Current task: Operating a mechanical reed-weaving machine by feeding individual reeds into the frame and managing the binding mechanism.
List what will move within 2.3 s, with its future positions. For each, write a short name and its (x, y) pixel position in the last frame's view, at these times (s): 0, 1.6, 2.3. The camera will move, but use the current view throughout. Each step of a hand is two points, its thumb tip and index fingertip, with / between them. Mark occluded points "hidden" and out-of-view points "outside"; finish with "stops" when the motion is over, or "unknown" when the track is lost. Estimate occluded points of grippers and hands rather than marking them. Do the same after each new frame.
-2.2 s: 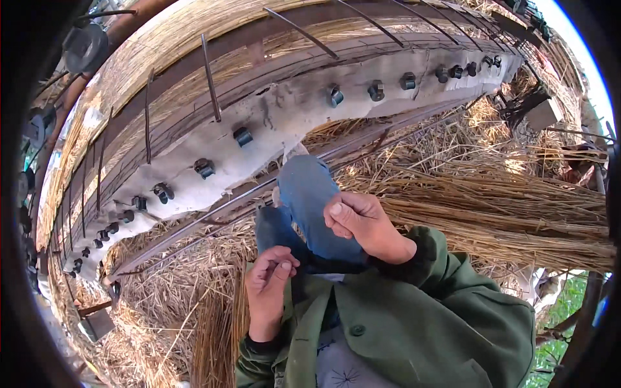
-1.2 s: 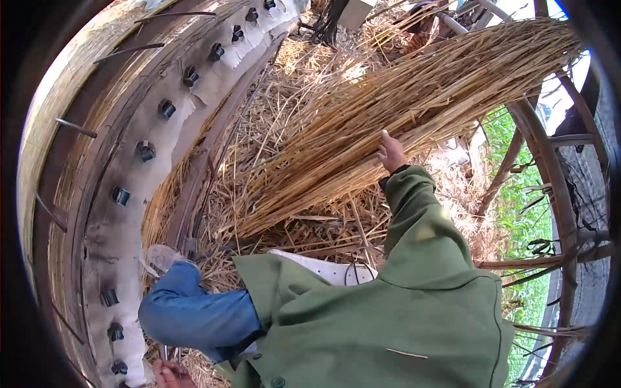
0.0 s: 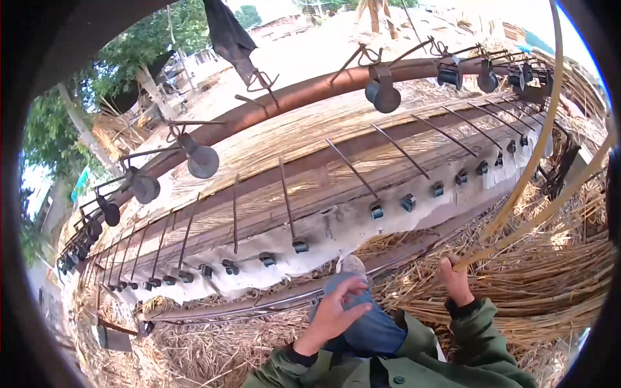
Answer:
long thin reed stalk: (543, 136) (423, 265) (448, 172)
long yellow reed stalk: (553, 207) (426, 271) (411, 238)
left hand: (368, 308)/(362, 284) (252, 329)/(234, 316) (218, 316)/(202, 302)
right hand: (438, 264)/(440, 276) (376, 296)/(377, 288) (392, 216)/(392, 207)

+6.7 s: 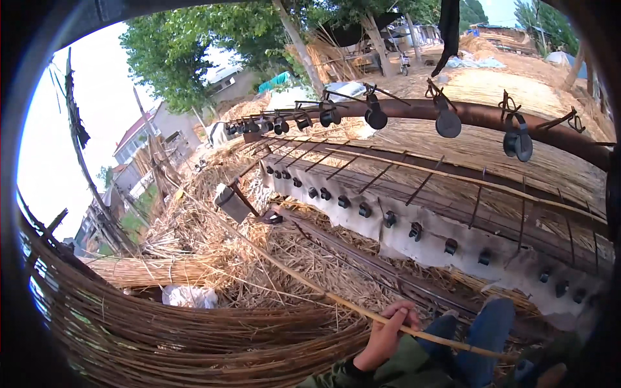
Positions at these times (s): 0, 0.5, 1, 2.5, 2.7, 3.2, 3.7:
long yellow reed stalk: (325, 293) (327, 291) (349, 290) (539, 382) (536, 378) (539, 372) (553, 368)
left hand: (404, 310)/(413, 305) (408, 310)/(417, 306) (409, 309)/(418, 305) (417, 314)/(415, 316) (415, 307)/(417, 313) (413, 301)/(421, 307) (410, 292)/(416, 290)

